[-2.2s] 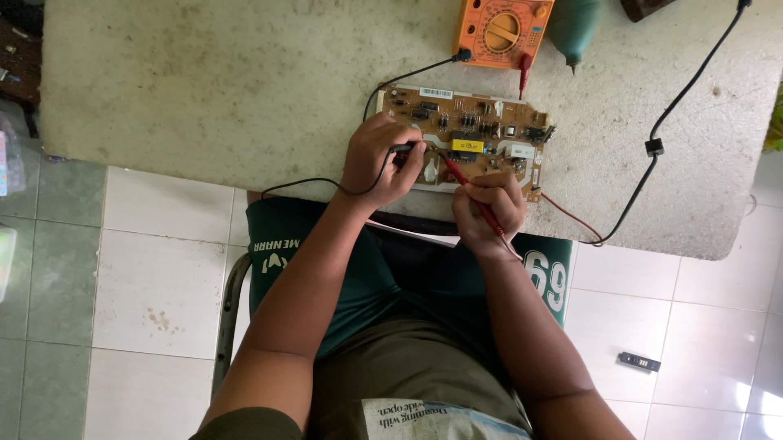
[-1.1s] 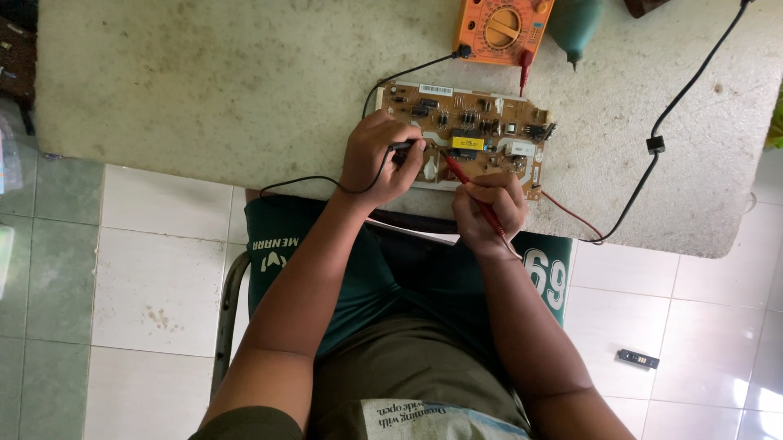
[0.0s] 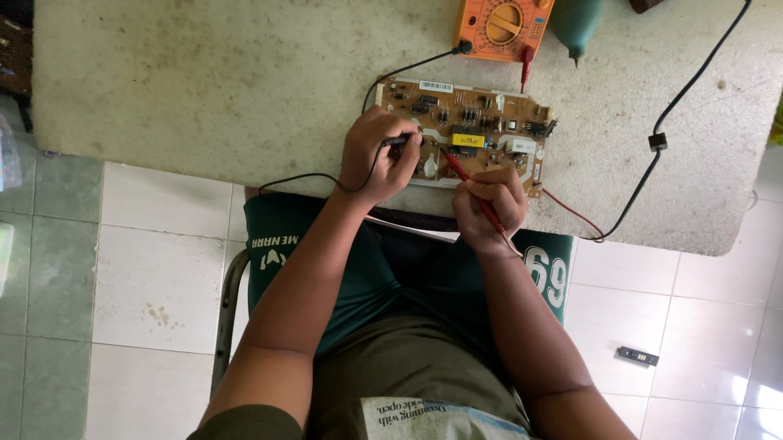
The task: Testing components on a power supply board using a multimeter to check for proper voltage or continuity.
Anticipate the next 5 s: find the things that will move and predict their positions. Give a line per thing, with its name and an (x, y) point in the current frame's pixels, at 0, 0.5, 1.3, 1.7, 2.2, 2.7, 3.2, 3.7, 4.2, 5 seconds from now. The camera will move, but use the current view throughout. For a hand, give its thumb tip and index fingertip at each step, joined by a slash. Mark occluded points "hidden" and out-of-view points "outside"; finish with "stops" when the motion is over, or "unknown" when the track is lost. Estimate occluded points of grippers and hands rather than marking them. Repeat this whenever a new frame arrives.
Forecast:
black multimeter probe: (401, 139) (402, 138) (404, 139) (404, 139) (404, 139) (407, 142) (408, 142) (408, 142) (388, 133) (343, 155)
left hand: (418, 132)/(419, 140) (420, 131)/(420, 138) (421, 132)/(422, 140) (421, 131)/(423, 137) (420, 131)/(424, 137) (424, 136)/(426, 142) (425, 136)/(426, 142) (424, 133)/(428, 141) (410, 126)/(409, 132) (355, 143)/(360, 150)

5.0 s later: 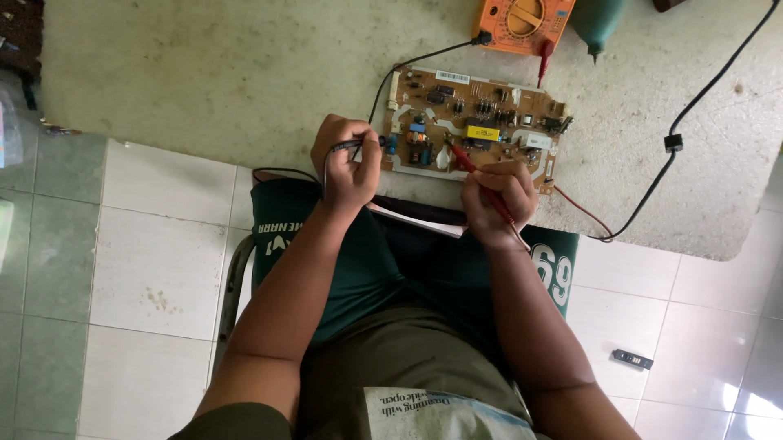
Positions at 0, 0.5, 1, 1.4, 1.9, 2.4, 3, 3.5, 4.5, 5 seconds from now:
red multimeter probe: (483, 183) (484, 182) (483, 183) (484, 182) (483, 183) (484, 183) (485, 183) (653, 335) (646, 286) (566, 218)
black multimeter probe: (357, 143) (356, 145) (357, 150) (358, 149) (375, 150) (387, 154) (388, 154) (385, 157) (386, 156) (443, 205)
left hand: (370, 132)/(374, 139) (361, 133)/(367, 147) (368, 139)/(372, 154) (368, 137)/(372, 151) (392, 137)/(392, 142) (403, 138)/(399, 139) (401, 137)/(399, 136) (400, 140)/(398, 137) (400, 140)/(399, 137) (469, 188)/(473, 178)
right hand: (475, 169)/(476, 177) (472, 170)/(476, 177) (474, 170)/(476, 175) (473, 170)/(476, 176) (474, 170)/(476, 176) (473, 169)/(475, 176) (477, 171)/(478, 177) (627, 260)/(629, 263) (736, 339)/(718, 298) (556, 200)/(565, 219)

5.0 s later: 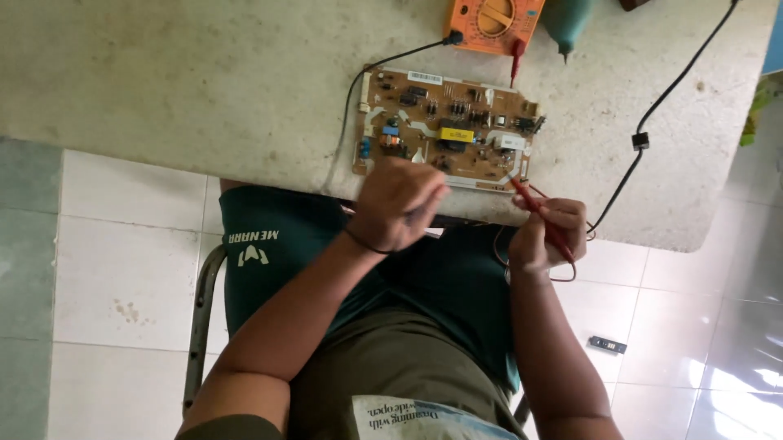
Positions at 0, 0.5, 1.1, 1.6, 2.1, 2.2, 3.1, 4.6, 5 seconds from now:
black multimeter probe: (418, 210) (447, 204) (446, 203) (445, 203) (445, 202) (445, 202) (446, 202) (414, 166) (387, 90)
left hand: (444, 192)/(447, 182) (466, 190)/(463, 182) (466, 186)/(464, 180) (466, 186)/(465, 179) (466, 189)/(465, 181) (466, 188)/(465, 180) (465, 189)/(465, 181) (441, 151)/(446, 154) (409, 92)/(411, 92)
right hand: (531, 199)/(540, 218) (529, 208)/(537, 222) (530, 206)/(537, 218) (534, 202)/(539, 224) (538, 206)/(541, 220) (538, 207)/(540, 219) (538, 207)/(541, 217) (539, 209)/(543, 219) (541, 217)/(543, 221)

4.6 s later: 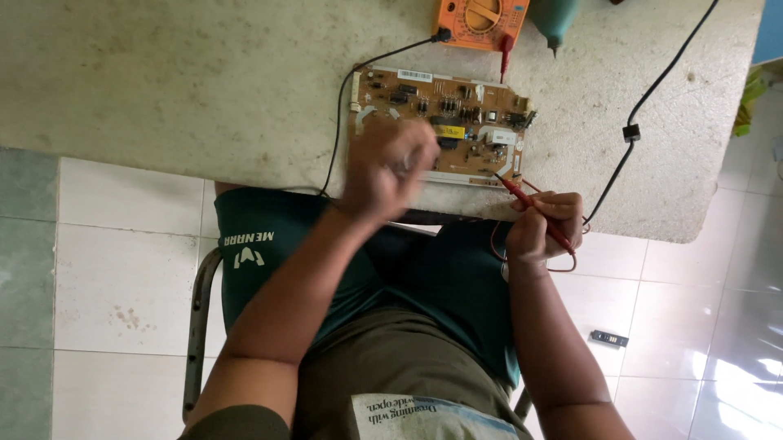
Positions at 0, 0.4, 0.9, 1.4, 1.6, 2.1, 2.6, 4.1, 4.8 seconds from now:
red multimeter probe: (535, 210) (533, 211) (534, 211) (532, 210) (532, 211) (532, 211) (533, 211) (484, 126) (482, 126)
black multimeter probe: (405, 163) (375, 88) (387, 91) stops
left hand: (431, 147)/(437, 149) (397, 89)/(400, 89) (406, 88)/(403, 96) stops
right hand: (532, 203)/(536, 213) (534, 210)/(536, 215) (532, 208)/(537, 218) (532, 209)/(537, 219) (531, 209)/(538, 220) (533, 211)/(535, 217) (532, 208)/(535, 214) (481, 127)/(490, 130) (481, 129)/(488, 130)

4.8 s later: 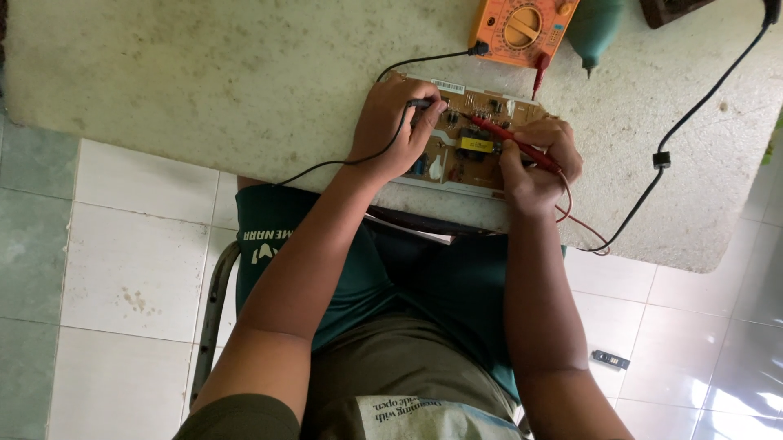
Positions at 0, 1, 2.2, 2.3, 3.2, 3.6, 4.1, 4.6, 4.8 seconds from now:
black multimeter probe: (423, 103) (418, 107) (421, 107) (421, 107) (419, 107) (419, 107) (385, 90) (388, 89) (392, 92)
left hand: (445, 100)/(438, 111) (439, 104)/(432, 117) (441, 106)/(435, 120) (439, 107)/(435, 119) (439, 100)/(437, 117) (439, 100)/(437, 116) (400, 80)/(402, 90) (401, 81)/(403, 87) (404, 87)/(402, 90)

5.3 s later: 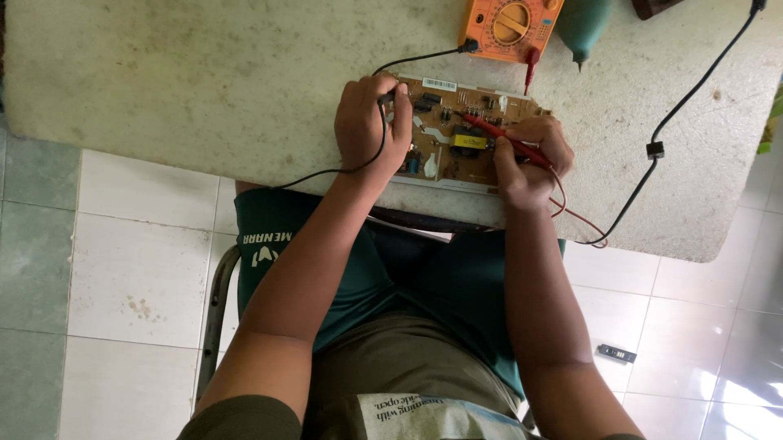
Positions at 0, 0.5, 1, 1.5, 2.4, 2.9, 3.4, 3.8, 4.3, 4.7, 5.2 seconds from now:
red multimeter probe: (505, 138) (505, 138) (506, 137) (505, 137) (529, 144) stops
right hand: (504, 139)/(512, 142) (504, 139)/(512, 143) (505, 140)/(513, 142) (504, 139)/(513, 143) (529, 143)/(537, 151) stops

